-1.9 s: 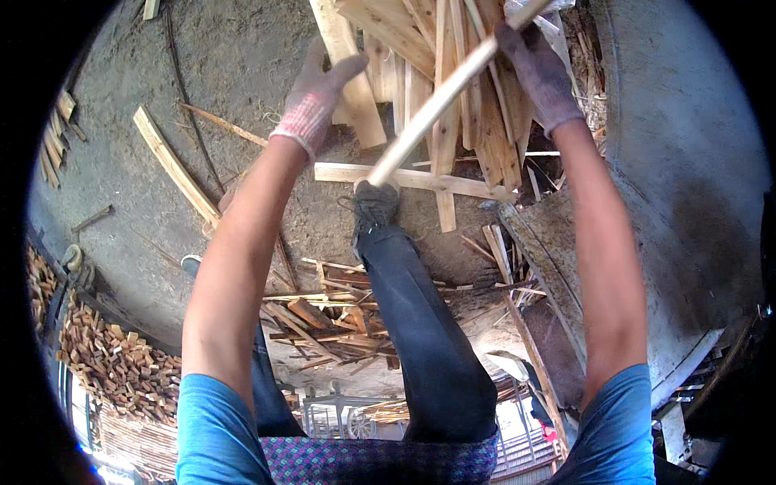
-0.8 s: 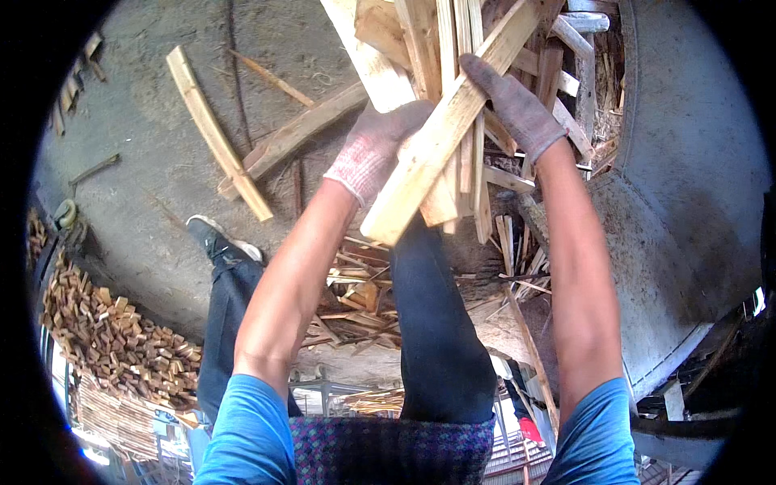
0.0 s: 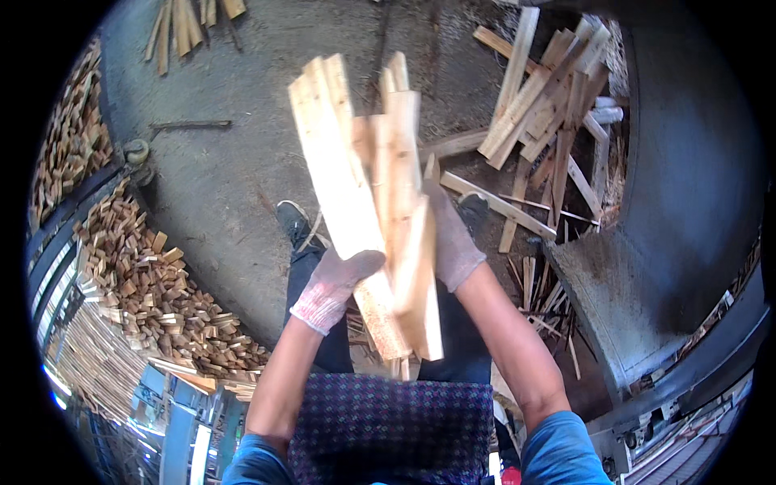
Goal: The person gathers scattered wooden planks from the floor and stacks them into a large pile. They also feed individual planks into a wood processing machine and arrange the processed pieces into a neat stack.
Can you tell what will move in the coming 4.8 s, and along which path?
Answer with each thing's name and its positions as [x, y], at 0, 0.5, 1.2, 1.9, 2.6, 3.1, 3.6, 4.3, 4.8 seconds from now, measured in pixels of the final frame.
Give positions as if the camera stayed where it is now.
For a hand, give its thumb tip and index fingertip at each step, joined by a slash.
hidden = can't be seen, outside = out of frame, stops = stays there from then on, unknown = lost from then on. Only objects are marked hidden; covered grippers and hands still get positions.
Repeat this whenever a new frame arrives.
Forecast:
bundle of pale wooden planks: [370, 206] [404, 196] [401, 200] [346, 278] [130, 394] hidden hidden hidden hidden
bundle of flat wooden slats: [548, 91] [548, 91] [548, 91] [548, 91] [548, 91] [548, 91] [548, 91] [530, 134] [514, 132]
left hand: [378, 257]/[374, 251] [391, 197]/[401, 198] [375, 185]/[391, 182] [371, 345]/[371, 297] [144, 409]/[146, 395] [168, 365]/[172, 366] [339, 296]/[333, 273] [480, 154]/[457, 134] [520, 100]/[504, 92]
right hand: [426, 177]/[400, 180] [432, 174]/[426, 183] [425, 181]/[419, 193] [385, 357]/[392, 309] [140, 409]/[130, 375] [308, 283]/[321, 260] [481, 229]/[503, 224] [550, 177]/[563, 179] [570, 115]/[560, 114]

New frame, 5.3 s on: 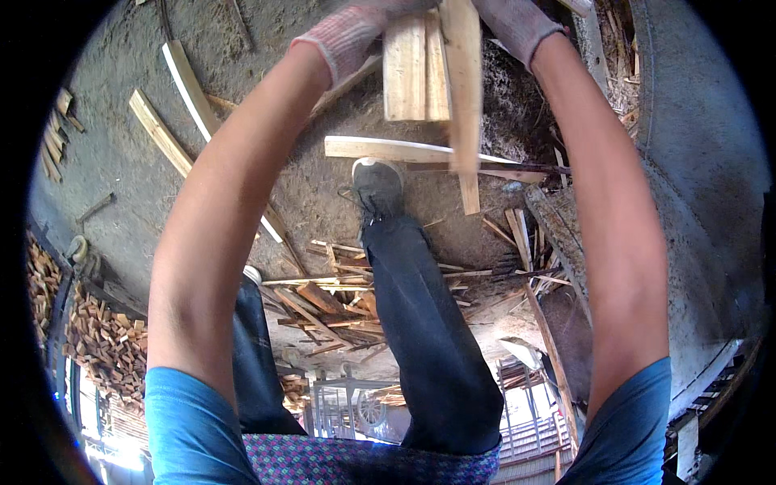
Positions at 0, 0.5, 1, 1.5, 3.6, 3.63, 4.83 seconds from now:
bundle of flat wooden slats: [433, 61] [384, 163] [284, 307] [205, 367] hidden hidden hidden
narrow whitish plank: [206, 125] [206, 125] [206, 125] [206, 125] [223, 155] [227, 158] [255, 94]
pale flat plank: [424, 153] hidden hidden hidden [413, 136] [418, 136] [276, 79]
short pale plank: [535, 72] [535, 72] [535, 72] [535, 72] [535, 72] [535, 72] [506, 56]
left hand: outside [398, 169]/[387, 142] [268, 247]/[321, 225] [235, 421]/[253, 334] [273, 164]/[258, 179] [271, 167]/[260, 180] [310, 128]/[266, 123]
right hand: outside [381, 90]/[415, 72] [287, 191]/[319, 194] [252, 372]/[282, 314] [416, 135]/[424, 115] [414, 135]/[423, 117] [514, 83]/[529, 71]

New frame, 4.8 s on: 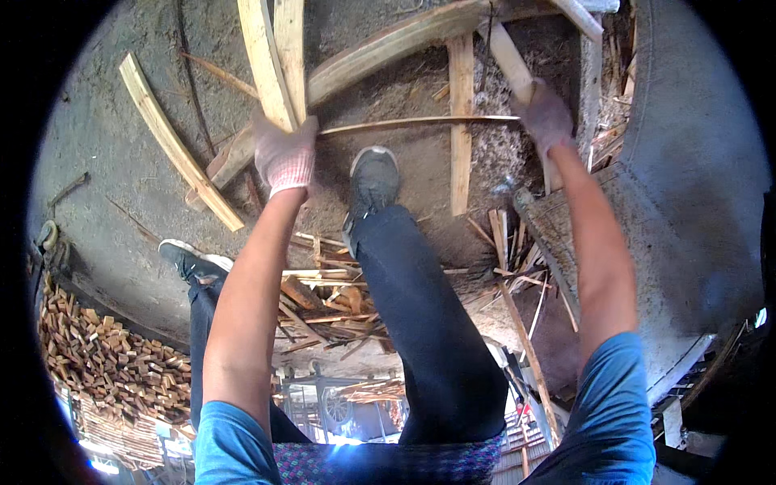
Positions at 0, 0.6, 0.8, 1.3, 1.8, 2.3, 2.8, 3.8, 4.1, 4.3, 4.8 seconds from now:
narrow whitish plank: [269, 73] [260, 77] [266, 76] [269, 89] [295, 83] [268, 77] [228, 91] [208, 254] [200, 405] [174, 410] [109, 441]
pale flat plank: [291, 61] [285, 59] [291, 68] [296, 83] [316, 75] [301, 60] [288, 56] [305, 183] [268, 322] [238, 339] [119, 398]
short pale plank: [515, 73] [533, 58] [385, 74] [319, 75] [341, 80] [325, 55] [305, 42] hidden hidden hidden hidden
thin tan slat: [578, 16] [578, 16] [578, 16] [506, 32] [478, 135] [509, 282] [475, 330] hidden hidden hidden hidden
tan flat plank: [461, 124] [461, 124] [461, 124] [461, 124] [466, 152] [491, 270] [446, 320] hidden hidden hidden hidden
left hand: [315, 118]/[267, 106] [310, 141]/[286, 136] [328, 133]/[308, 125] [321, 127]/[297, 123] [342, 103]/[302, 106] [330, 116]/[318, 114] [315, 127]/[317, 130] [350, 286]/[313, 243] [265, 331]/[273, 296] [236, 370]/[240, 316] [134, 450]/[126, 395]
right hand: [519, 99]/[533, 89] [513, 108]/[529, 88] [386, 16]/outside [501, 63]/[535, 67] [442, 202]/[462, 206] [492, 355]/[510, 334] [490, 391]/[482, 370] [295, 263]/[317, 239] [294, 388]/[307, 354] [277, 413]/[287, 374] [182, 464]/[171, 418]

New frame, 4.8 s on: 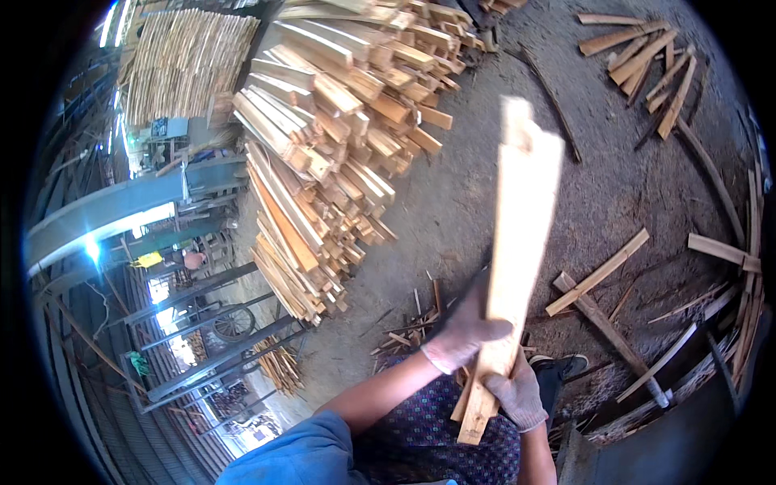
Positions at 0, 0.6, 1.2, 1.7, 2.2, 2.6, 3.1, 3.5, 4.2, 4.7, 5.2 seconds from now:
long yellowish plank: [599, 272] [599, 272] [597, 272] [615, 322] [604, 427] outside outside hidden hidden hidden hidden
curved whitish plank: [657, 363] [657, 363] [646, 376] [636, 367] [607, 413] outside outside hidden hidden hidden hidden
left hand: [513, 325]/[512, 279] [340, 104]/[322, 76] [565, 309]/[548, 300] [569, 350]/[567, 328] [540, 422]/[557, 405] outside [584, 443]/[601, 424] [632, 438]/[648, 414] [589, 233]/[575, 216] [591, 178]/[577, 175] [706, 242]/[689, 216]
right hand: [490, 375]/[504, 340] [533, 367]/[531, 369] [618, 389]/[621, 401] [576, 390]/[577, 386] [542, 444]/[527, 421] [500, 481]/[501, 466] outside outside outside [689, 429]/[687, 426] [739, 356]/[743, 366]

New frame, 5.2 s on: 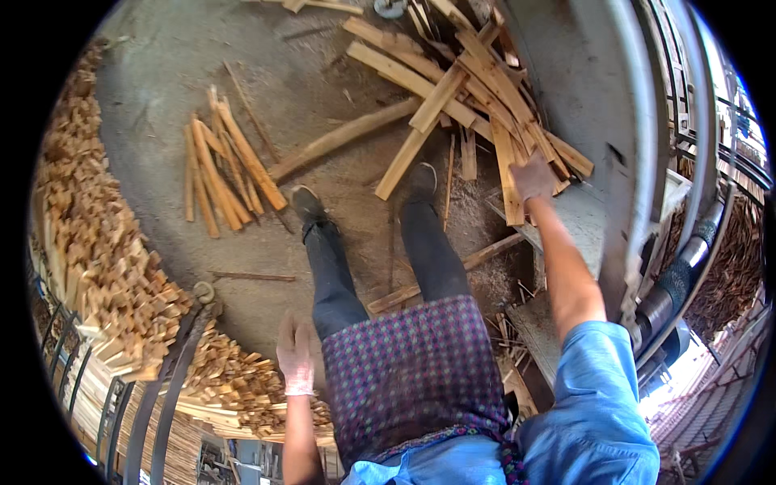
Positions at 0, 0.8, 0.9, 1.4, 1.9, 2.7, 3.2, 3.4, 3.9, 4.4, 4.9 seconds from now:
wide yellowish plank: hidden [387, 127] [371, 121] [371, 96] [386, 86] hidden hidden hidden hidden hidden hidden
long knotty plank: [507, 170] [507, 170] [503, 149] [462, 97] [366, 134] [665, 408] outside hidden hidden hidden hidden
left hand: [302, 327]/[291, 315] [405, 135]/[399, 137] [386, 129]/[381, 132] [403, 157]/[391, 149] [373, 191]/[373, 172] [422, 221]/[403, 212] [443, 235]/[422, 223] [400, 233]/[378, 221] [286, 228]/[275, 222] [316, 230]/[308, 218] [469, 369]/[476, 345]
right hand: [514, 164]/[540, 147] [427, 171]/[451, 161] [482, 143]/[509, 135] [468, 154]/[491, 154] [415, 251]/[430, 244] [550, 427]/[562, 410] [604, 465]/[594, 472] [514, 410]/[515, 402] [462, 378]/[462, 371] [418, 414]/[420, 408] [439, 413]/[436, 405]

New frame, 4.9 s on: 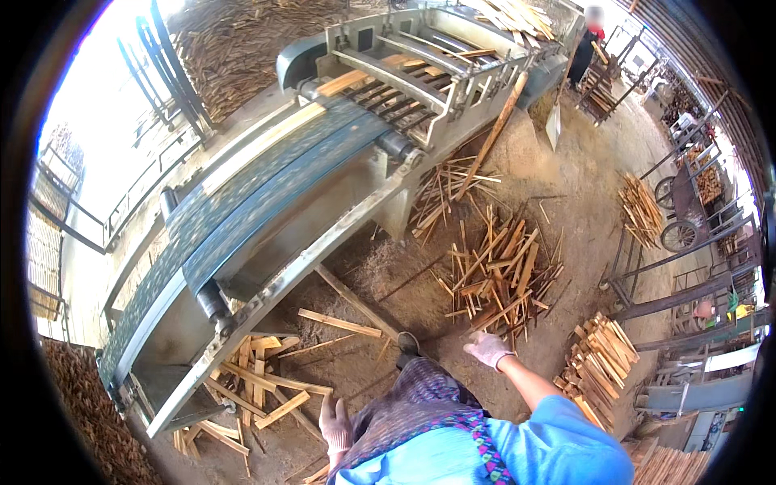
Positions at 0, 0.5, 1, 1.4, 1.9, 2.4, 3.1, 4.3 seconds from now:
orange-tan wooden strip: [467, 55] [467, 55] [467, 55] [467, 55] [450, 56] [432, 67] [442, 66] [468, 84]
left hand: [341, 404]/[331, 395] [375, 335]/[364, 324] [363, 309]/[356, 301] [426, 152]/[400, 146] [478, 88]/[451, 83] [477, 100]/[447, 96] [474, 99]/[446, 85] [474, 95]/[445, 80]
right hand: [464, 347]/[472, 336] [504, 370]/[508, 368] [534, 233]/[538, 227] [531, 54]/[532, 50] [474, 59]/[471, 53] [456, 68]/[454, 62] [468, 56]/[462, 55] [479, 52]/[477, 57]

